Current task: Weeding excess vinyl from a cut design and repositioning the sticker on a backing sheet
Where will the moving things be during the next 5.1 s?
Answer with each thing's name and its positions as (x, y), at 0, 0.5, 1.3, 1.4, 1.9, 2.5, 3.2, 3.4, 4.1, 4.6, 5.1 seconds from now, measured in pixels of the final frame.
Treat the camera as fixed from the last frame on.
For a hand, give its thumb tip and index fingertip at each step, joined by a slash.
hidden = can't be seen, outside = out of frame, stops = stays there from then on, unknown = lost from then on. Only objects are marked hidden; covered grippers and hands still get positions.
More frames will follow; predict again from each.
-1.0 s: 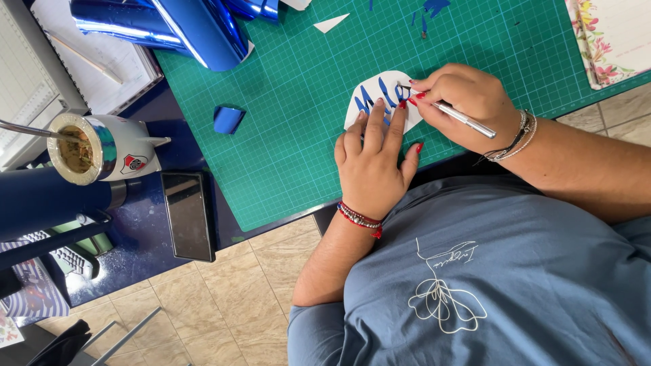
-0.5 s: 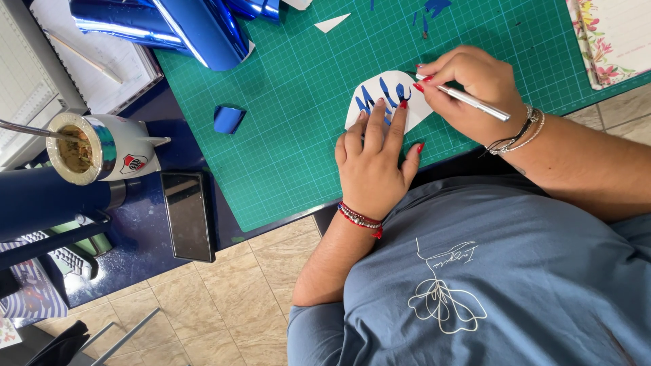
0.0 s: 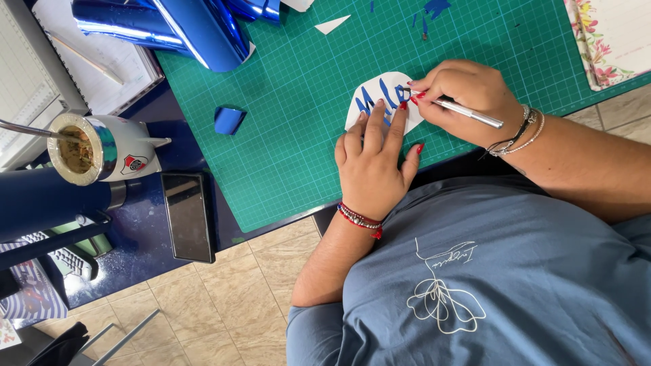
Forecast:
silver craft knife: (454, 107) (453, 107) (452, 65) (448, 54) (462, 28) (447, 85) (442, 86) (443, 76) (476, 37) (445, 84) (442, 87)
left hand: (420, 145)/(402, 109) (421, 145)/(402, 108) (421, 146)/(401, 108) (421, 145)/(402, 108) (420, 147)/(401, 111) (419, 146)/(400, 112) (419, 146)/(400, 112) (418, 147)/(400, 112) (416, 151)/(366, 130) (398, 143)/(362, 123) (400, 140)/(344, 113)
right hand: (416, 95)/(426, 100) (414, 95)/(423, 98) (404, 71)/(421, 70) (399, 61)/(417, 60) (404, 36)/(418, 37) (395, 92)/(413, 90) (396, 87)/(411, 90) (398, 71)/(413, 76) (414, 48)/(433, 45) (412, 112)/(414, 90) (419, 134)/(421, 98)

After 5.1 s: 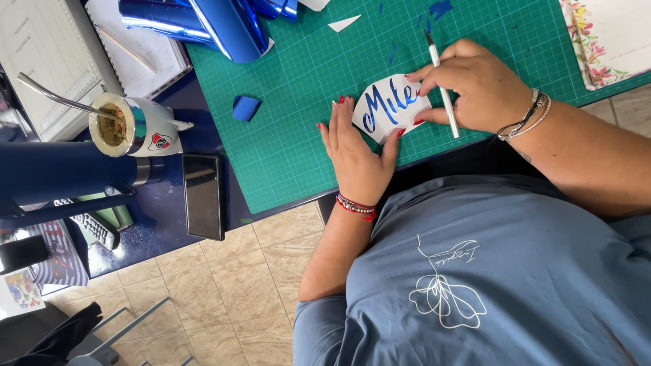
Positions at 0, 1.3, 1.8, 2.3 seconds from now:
silver craft knife: (441, 83) hidden hidden outside
left hand: (399, 130)/(349, 102) (405, 130)/(351, 105) (397, 127)/(353, 109) (287, 73)/(248, 60)

